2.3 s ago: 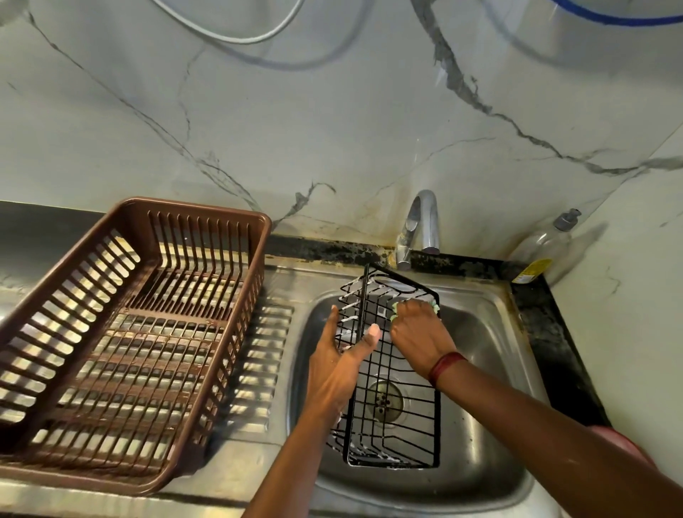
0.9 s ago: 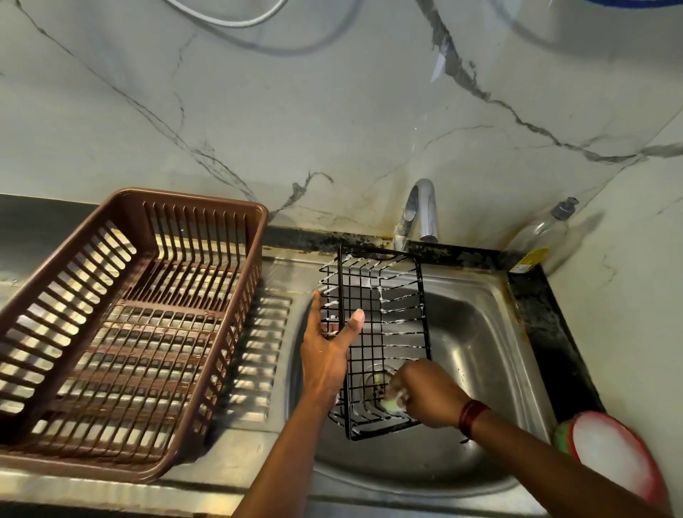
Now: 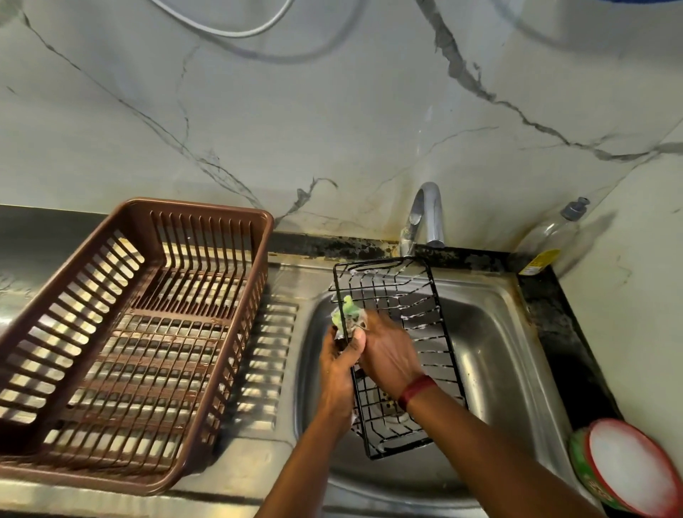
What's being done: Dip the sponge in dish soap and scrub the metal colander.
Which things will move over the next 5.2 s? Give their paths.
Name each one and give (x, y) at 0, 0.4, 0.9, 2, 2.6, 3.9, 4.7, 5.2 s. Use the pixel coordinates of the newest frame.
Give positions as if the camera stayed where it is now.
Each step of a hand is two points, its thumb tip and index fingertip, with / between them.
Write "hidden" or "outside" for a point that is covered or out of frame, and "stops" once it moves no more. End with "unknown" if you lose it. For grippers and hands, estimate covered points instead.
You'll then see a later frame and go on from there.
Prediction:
black wire basket (metal colander): (399, 355) (401, 349) (379, 343) (377, 348) (402, 389) (408, 371) (403, 361) (398, 374)
green sponge: (348, 316) (361, 321) (387, 340) (423, 369) (415, 333) (468, 357) (399, 373) (480, 359)
left hand: (365, 326)/(346, 317) (368, 325)/(352, 316) (354, 324)/(334, 319) (349, 319)/(331, 323) (376, 350)/(377, 373) (377, 369)/(369, 373) (376, 363)/(377, 373) (360, 368)/(364, 381)
right hand: (366, 338)/(354, 325) (363, 340)/(350, 335) (398, 352)/(385, 348) (440, 379)/(428, 368) (429, 345)/(430, 334) (481, 373)/(481, 358) (418, 399)/(402, 385) (485, 358)/(472, 350)

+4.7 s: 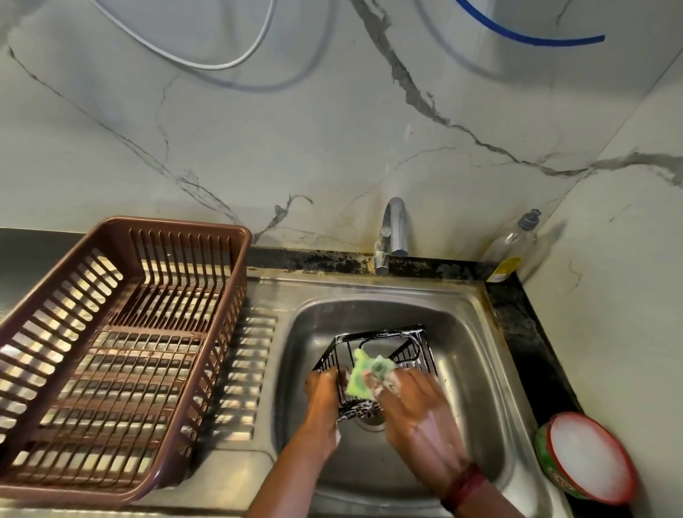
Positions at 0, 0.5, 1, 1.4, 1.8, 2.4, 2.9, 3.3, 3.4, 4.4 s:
black wire basket (metal colander): (376, 365) (370, 378) (359, 369) (375, 381) (363, 383) (377, 372) (371, 376) (369, 379) (361, 375) (380, 367)
green sponge: (369, 375) (445, 359) (426, 357) (407, 361) (392, 376) (466, 388) (414, 343) (356, 361) (377, 368) (485, 364)
left hand: (349, 369)/(352, 379) (334, 374)/(337, 386) (311, 381)/(309, 366) (381, 380)/(333, 342) (360, 381)/(319, 345) (331, 375)/(314, 332) (354, 384)/(324, 326) (350, 357)/(312, 324) (336, 366)/(312, 322) (305, 373)/(311, 371)
right hand: (386, 399)/(372, 387) (450, 358)/(438, 352) (438, 344)/(414, 336) (420, 348)/(402, 339) (405, 360)/(385, 350) (473, 386)/(467, 406) (414, 355)/(418, 343) (398, 381)/(382, 368) (415, 386)/(394, 374) (495, 357)/(469, 335)

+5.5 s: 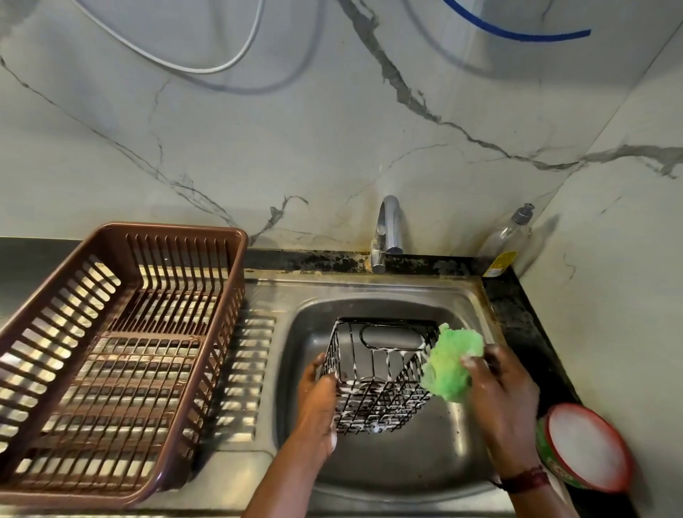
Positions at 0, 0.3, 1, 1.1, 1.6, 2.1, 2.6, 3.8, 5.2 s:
black wire basket (metal colander): (379, 374) (386, 374) (380, 373) (369, 373) (366, 369) (361, 355) (375, 369) (373, 355) (364, 355)
green sponge: (451, 362) (454, 345) (361, 369) (378, 370) (439, 375) (432, 369) (401, 379) (444, 349) (386, 331)
left hand: (344, 380)/(334, 354) (357, 389)/(333, 344) (348, 376)/(325, 346) (345, 377)/(324, 343) (325, 363)/(327, 366) (295, 350)/(303, 356) (367, 371)/(315, 333) (343, 352)/(296, 315) (366, 361)/(306, 322)
right hand: (469, 355)/(469, 358) (455, 359)/(459, 353) (403, 391)/(365, 360) (427, 390)/(388, 363) (451, 371)/(435, 347) (444, 364)/(425, 344) (416, 378)/(398, 363) (450, 374)/(452, 343) (396, 371)/(387, 332)

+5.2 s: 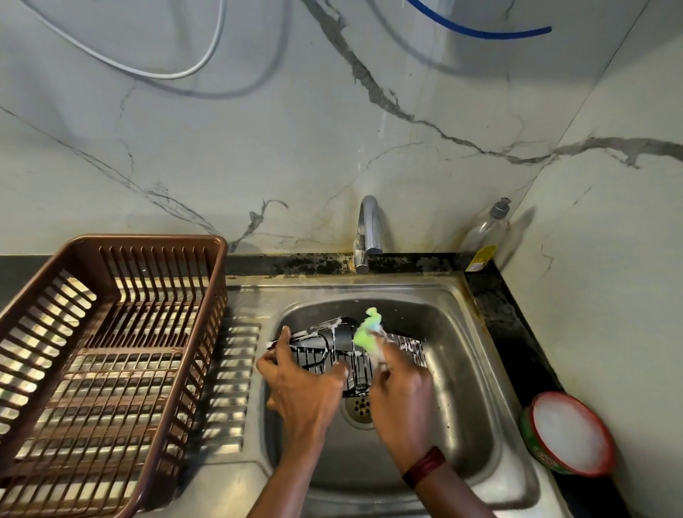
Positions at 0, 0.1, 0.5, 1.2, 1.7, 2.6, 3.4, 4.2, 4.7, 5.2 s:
black wire basket (metal colander): (348, 358) (345, 362) (347, 358) (352, 365) (365, 376) (367, 383) (360, 377) (355, 375) (347, 365) (341, 361)
green sponge: (368, 332) (350, 336) (358, 376) (439, 350) (442, 322) (399, 339) (405, 327) (419, 357) (528, 396) (574, 409)
left hand: (350, 363)/(288, 328) (345, 364)/(285, 329) (331, 352)/(280, 332) (292, 367)/(284, 357) (290, 393)/(293, 392) (357, 377)/(337, 382) (328, 385)/(312, 373) (320, 368)/(315, 374) (295, 366)/(329, 380) (308, 381)/(336, 393)
right hand: (380, 371)/(369, 333) (374, 374)/(356, 339) (383, 386)/(361, 384) (444, 358)/(435, 355) (451, 330)/(428, 316) (409, 344)/(401, 333) (410, 340)/(410, 319) (455, 382)/(429, 353) (539, 393)/(535, 381) (568, 410)/(576, 394)

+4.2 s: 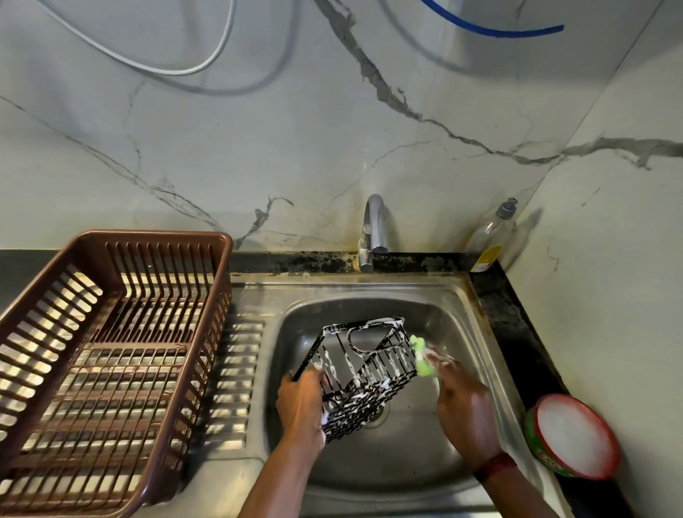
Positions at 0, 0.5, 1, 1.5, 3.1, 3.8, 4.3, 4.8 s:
black wire basket (metal colander): (359, 374) (350, 363) (345, 360) (368, 355) (331, 348) (333, 346) (335, 355) (332, 362)
green sponge: (423, 357) (534, 398) (581, 412) (391, 314) (388, 359) (382, 378) (538, 420) (594, 410)
left hand: (324, 366)/(319, 372) (299, 363)/(333, 378) (312, 379)/(339, 392) (346, 384)/(374, 405) (320, 375)/(349, 380) (324, 368)/(352, 368) (325, 375)/(343, 371) (322, 380)/(339, 386)
right hand: (459, 383)/(433, 353) (544, 395)/(540, 383) (573, 412)/(582, 397) (392, 342)/(392, 316) (417, 402)/(395, 363) (411, 399)/(384, 380) (547, 414)/(553, 404) (601, 426)/(610, 416)

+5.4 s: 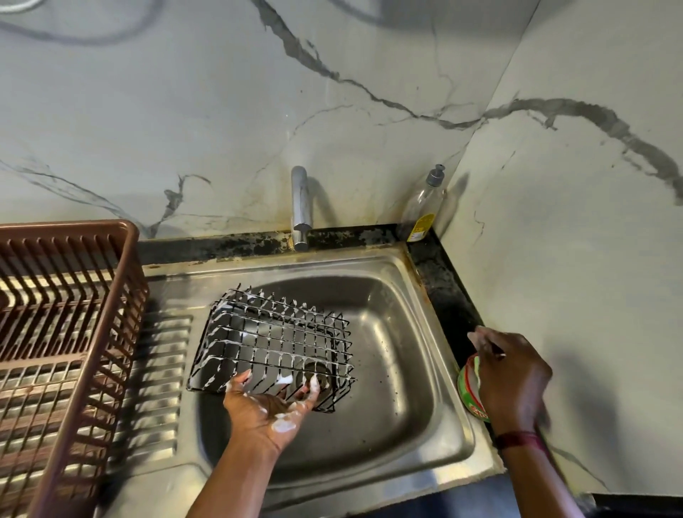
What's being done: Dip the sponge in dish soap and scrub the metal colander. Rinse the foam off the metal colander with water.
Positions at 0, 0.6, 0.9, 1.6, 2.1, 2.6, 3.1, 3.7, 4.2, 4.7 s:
black wire basket (metal colander): (274, 349) (271, 343) (274, 337) (271, 340) (271, 340) (267, 338) (269, 335) (272, 334) (302, 333) (321, 323)
left hand: (266, 366)/(282, 378) (257, 355)/(286, 367) (261, 351)/(293, 366) (259, 356)/(290, 368) (257, 355)/(294, 366) (256, 354)/(282, 369) (257, 350)/(286, 364) (257, 350)/(293, 362) (265, 334)/(308, 363) (273, 314)/(319, 341)
right hand: (480, 340)/(471, 330) (293, 268)/(304, 238) (290, 260)/(293, 234) (263, 267)/(255, 274) (285, 280)/(277, 278) (284, 277)/(288, 268) (258, 242)/(264, 260) (284, 278)/(277, 283) (291, 272)/(287, 269) (272, 329)/(258, 293)

